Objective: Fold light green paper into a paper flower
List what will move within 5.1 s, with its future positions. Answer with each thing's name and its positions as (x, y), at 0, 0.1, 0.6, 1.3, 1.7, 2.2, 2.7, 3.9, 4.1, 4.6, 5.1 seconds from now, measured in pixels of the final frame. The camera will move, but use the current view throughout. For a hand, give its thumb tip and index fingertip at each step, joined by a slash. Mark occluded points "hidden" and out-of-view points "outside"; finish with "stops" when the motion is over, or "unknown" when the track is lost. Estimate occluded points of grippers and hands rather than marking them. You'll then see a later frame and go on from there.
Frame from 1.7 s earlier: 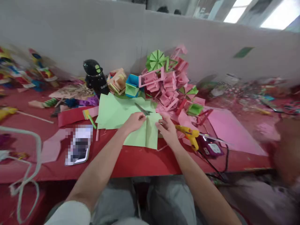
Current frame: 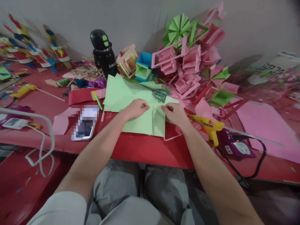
left hand: (150, 107)/(146, 111) (151, 109)/(147, 111) (151, 114)/(153, 114) (152, 114)/(154, 113) (151, 114)/(153, 112) (151, 114)/(153, 113) (152, 114)/(154, 111) (152, 114)/(154, 111) (152, 114)/(154, 112) (152, 114)/(154, 110) (151, 113)/(155, 108)

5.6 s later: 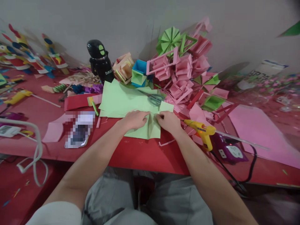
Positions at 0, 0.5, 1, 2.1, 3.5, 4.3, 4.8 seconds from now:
light green creased paper sheet: (147, 126) (148, 126) (148, 126) (149, 123) (150, 119) (153, 117) (153, 113)

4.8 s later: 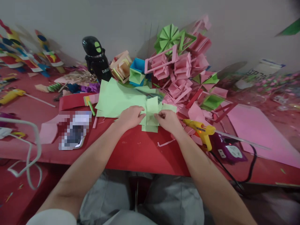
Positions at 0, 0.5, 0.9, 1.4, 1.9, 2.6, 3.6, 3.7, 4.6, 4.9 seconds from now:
light green creased paper sheet: (151, 113) (151, 114) (151, 113) (151, 110) (140, 109) (148, 105) (145, 121) (144, 115) stops
left hand: (144, 114)/(144, 112) (145, 118)/(143, 114) (145, 118)/(144, 114) (146, 125)/(142, 110) (132, 97)/(129, 103) (139, 100)/(136, 98) (152, 120)/(151, 113) (151, 113)/(148, 108) (151, 105)/(148, 103) (151, 106)/(147, 103)
right hand: (155, 115)/(161, 121) (155, 119)/(161, 123) (156, 117)/(164, 121) (159, 105)/(163, 104) (155, 105)/(155, 110) unknown

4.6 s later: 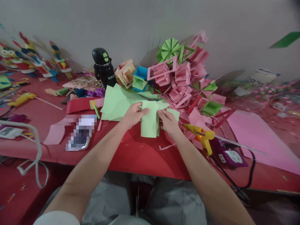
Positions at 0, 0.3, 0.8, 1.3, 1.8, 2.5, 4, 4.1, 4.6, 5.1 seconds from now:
light green creased paper sheet: (149, 119) (148, 119) (149, 115) (146, 118) (151, 124) (150, 124) (153, 119) (153, 118) (158, 114) (157, 114)
left hand: (153, 110)/(150, 108) (153, 111)/(149, 108) (153, 107)/(146, 103) (152, 107)/(147, 103) (157, 111)/(152, 107) (156, 110)/(151, 107) (153, 109)/(147, 115) (151, 107)/(145, 116) (156, 113)/(150, 115) (155, 115)/(150, 117)
right hand: (156, 110)/(161, 119) (154, 111)/(160, 120) (148, 118)/(156, 123) (146, 120)/(157, 126) (159, 109)/(158, 113) (159, 110)/(158, 114) (163, 107)/(162, 111) (164, 107)/(163, 111) (171, 103)/(169, 108) (171, 103)/(169, 108)

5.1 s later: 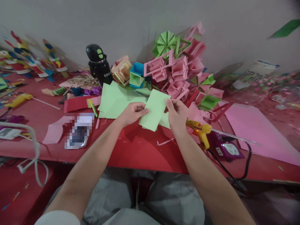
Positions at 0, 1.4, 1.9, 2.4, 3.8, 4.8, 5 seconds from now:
light green creased paper sheet: (154, 110) (157, 109) (146, 119) (144, 124) (147, 109) (145, 109) (143, 114)
left hand: (152, 111)/(147, 113) (152, 109)/(145, 117) (143, 116)/(140, 119) (148, 118)/(145, 120) (135, 102)/(132, 104) (140, 97)/(137, 106) (142, 100)/(137, 107)
right hand: (168, 98)/(166, 103) (170, 97)/(169, 102) (154, 109)/(154, 105) (147, 116)/(148, 118) (156, 106)/(156, 103) (146, 114)/(148, 119) (144, 118)/(149, 122)

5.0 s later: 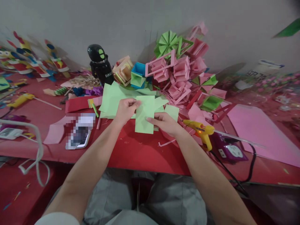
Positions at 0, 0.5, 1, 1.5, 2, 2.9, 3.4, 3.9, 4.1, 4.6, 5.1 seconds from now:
light green creased paper sheet: (145, 114) (147, 118) (151, 113) (150, 114) (149, 115) (149, 117) (149, 124) (150, 124) (150, 125) (149, 123) (149, 119)
left hand: (143, 101)/(139, 108) (141, 96)/(140, 106) (150, 109)/(144, 111) (144, 106)/(149, 108) (149, 109)/(146, 104) (149, 111)/(145, 109) (152, 116)/(149, 117) (152, 118)/(150, 118) (151, 119)/(150, 117) (151, 116)/(149, 115) (147, 104)/(147, 109)
right hand: (146, 119)/(150, 123) (149, 114)/(155, 120) (153, 109)/(157, 114) (157, 113)/(151, 109) (152, 112)/(152, 103) (151, 113)/(151, 108) (149, 115)/(150, 113) (150, 114)/(152, 115) (151, 113)/(152, 116) (151, 112)/(150, 110) (153, 110)/(152, 112)

